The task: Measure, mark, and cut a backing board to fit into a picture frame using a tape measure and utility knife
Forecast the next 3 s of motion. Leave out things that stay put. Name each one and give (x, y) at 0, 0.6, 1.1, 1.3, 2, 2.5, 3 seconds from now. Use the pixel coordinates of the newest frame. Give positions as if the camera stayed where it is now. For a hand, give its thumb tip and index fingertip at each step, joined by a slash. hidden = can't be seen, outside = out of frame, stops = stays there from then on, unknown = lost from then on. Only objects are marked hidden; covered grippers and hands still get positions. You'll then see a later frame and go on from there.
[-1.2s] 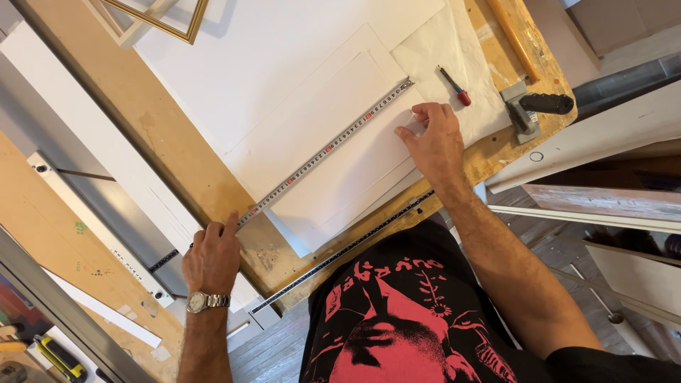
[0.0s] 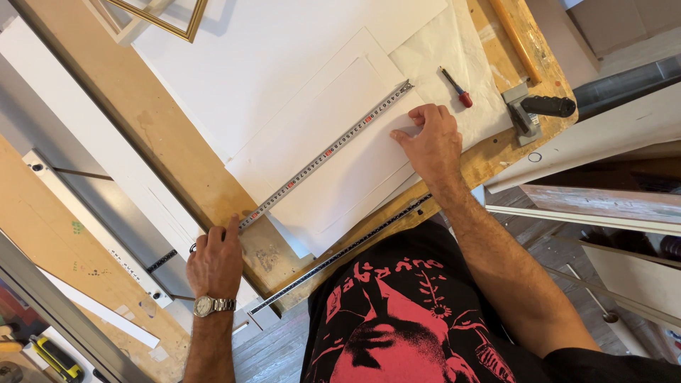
tape measure with black case: (229, 236) (218, 242) (299, 233) (355, 222) (456, 128) outside (431, 1)
left hand: (233, 243)/(234, 218) (226, 247)/(221, 223) (262, 251)/(267, 194) (316, 242)/(329, 187) (298, 234)/(292, 229) (327, 233)/(294, 228) (322, 236)/(298, 228)
right hand: (398, 136)/(414, 117) (406, 125)/(424, 116) (308, 287)/(283, 197) (354, 244)/(331, 194) (450, 147)/(453, 149) outside (410, 26)/outside

